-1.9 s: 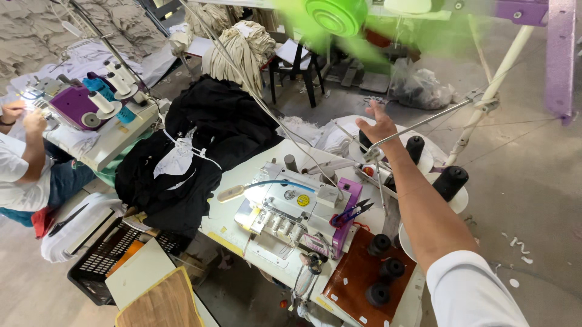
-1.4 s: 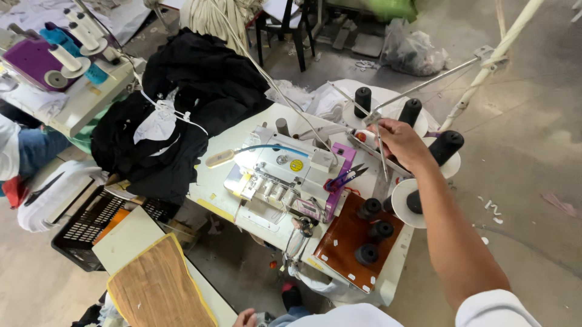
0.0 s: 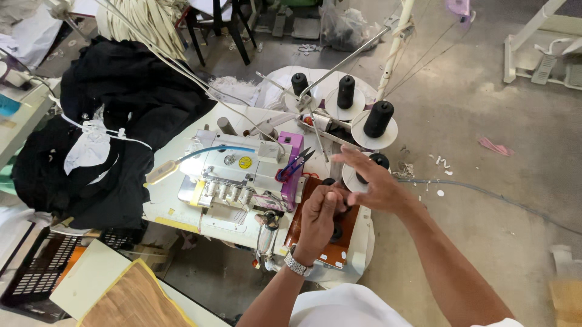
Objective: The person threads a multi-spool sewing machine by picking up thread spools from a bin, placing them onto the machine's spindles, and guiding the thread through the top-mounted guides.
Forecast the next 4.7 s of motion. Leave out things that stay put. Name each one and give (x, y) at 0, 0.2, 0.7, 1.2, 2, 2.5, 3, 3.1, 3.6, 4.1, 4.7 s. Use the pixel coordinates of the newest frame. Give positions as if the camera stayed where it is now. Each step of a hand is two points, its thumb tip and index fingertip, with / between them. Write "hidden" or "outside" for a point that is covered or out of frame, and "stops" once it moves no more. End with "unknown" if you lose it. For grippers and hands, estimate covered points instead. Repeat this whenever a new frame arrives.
black thread cone: (375, 165) (375, 165) (375, 165) (375, 165) (375, 165) (375, 165) (375, 165) (375, 165) (375, 165) (375, 165) (395, 169)
purple thread snips: (295, 164) (295, 164) (295, 164) (295, 164) (300, 162) (342, 213) (344, 195) (341, 216) (303, 191) (293, 178) (293, 178)
left hand: (330, 191)/(341, 203) (325, 191)/(340, 208) (311, 181)/(317, 184) (338, 204)/(339, 197) (305, 190)/(309, 191) (307, 189)/(310, 190) (310, 192)/(312, 190) (308, 203)/(311, 201) (280, 196)/(283, 197) (267, 205)/(265, 199) (325, 239)/(322, 222)
right hand: (350, 207)/(337, 157) (334, 199)/(319, 181) (360, 210)/(355, 212) (344, 192)/(345, 194) (296, 157)/(295, 160) (336, 217)/(339, 214) (341, 191)/(336, 196) (339, 205)/(334, 207) (314, 186)/(315, 186) (312, 181)/(310, 183) (388, 173)/(419, 153)

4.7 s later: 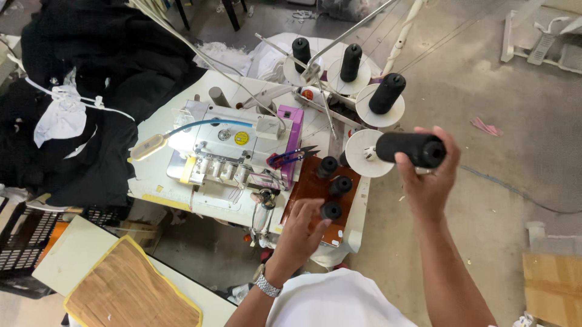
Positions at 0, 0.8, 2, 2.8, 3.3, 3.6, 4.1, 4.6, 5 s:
black thread cone: (409, 149) (317, 244) (245, 291) (213, 305) outside outside outside outside outside
black thread cone: (387, 94) (391, 81) (230, 275) (197, 304) outside outside outside outside outside
black thread cone: (350, 63) (350, 63) (353, 74) hidden hidden hidden (430, 323) outside outside
black thread cone: (302, 55) (302, 55) (302, 55) hidden hidden hidden (392, 292) (355, 323) outside
left hand: (327, 221)/(324, 203) (334, 258)/(323, 235) (259, 293)/(246, 277) (215, 301)/(210, 297) outside outside outside outside outside
right hand: (400, 153)/(436, 133) (387, 80)/(399, 64) (351, 49)/(360, 39) unknown

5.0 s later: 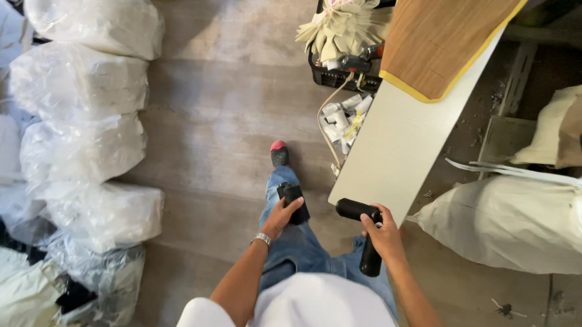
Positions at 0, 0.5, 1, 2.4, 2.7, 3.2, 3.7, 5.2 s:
black thread cone: (296, 204) (290, 188) (300, 173) (308, 168) (307, 170) (307, 168) (306, 167) (310, 161)
black thread cone: (285, 193) (277, 135) (289, 117) (302, 113) (337, 126) (334, 121) (345, 131) (328, 98)
black thread cone: (371, 255) (318, 139) (340, 126) (340, 107) (340, 107) hidden hidden hidden
black thread cone: (358, 211) (338, 132) (360, 122) hidden hidden hidden hidden hidden
left hand: (305, 198)/(298, 195) (292, 164)/(287, 164) (299, 142)/(299, 142) (309, 132)/(310, 132) (308, 140)/(308, 139) (307, 139)/(305, 140) (305, 136)/(304, 139) (302, 135)/(301, 132)
right hand: (363, 214)/(373, 207) (334, 123)/(342, 137) (358, 125)/(352, 124) (307, 130)/(301, 136) (339, 125)/(343, 134) (337, 115)/(342, 124) (349, 127)/(349, 135) (309, 129)/(316, 134)

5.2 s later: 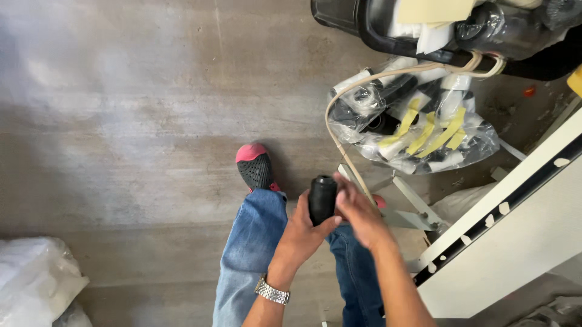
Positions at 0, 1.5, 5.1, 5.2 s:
black thread cone: (323, 201) (371, 134) hidden hidden
left hand: (334, 220)/(319, 191) (345, 218)/(340, 197) unknown
right hand: (340, 186)/(341, 171) (386, 117)/(419, 123) unknown

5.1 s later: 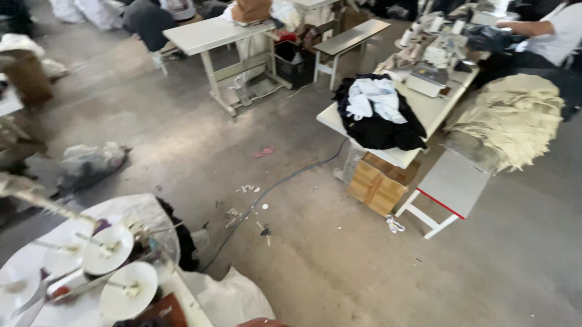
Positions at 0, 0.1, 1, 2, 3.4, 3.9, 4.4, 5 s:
dark grey thread cone: hidden outside (202, 298) (150, 270) (129, 283) stops
left hand: (161, 263)/(134, 254) (192, 303)/(169, 297) outside outside outside outside outside outside

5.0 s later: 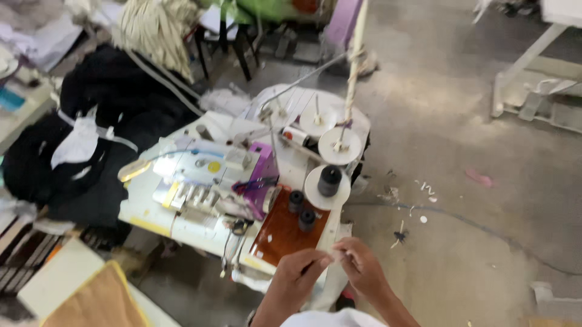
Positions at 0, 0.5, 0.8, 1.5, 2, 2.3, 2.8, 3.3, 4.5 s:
left hand: (328, 260)/(333, 262) (290, 255)/(292, 260) unknown
right hand: (342, 253)/(335, 248) (319, 239)/(308, 241) (314, 241)/(304, 237) (317, 208)/(307, 205) (325, 204)/(318, 199) (327, 200)/(322, 202) (329, 192)/(324, 198) (322, 193)/(317, 195) (322, 40)/(317, 40)

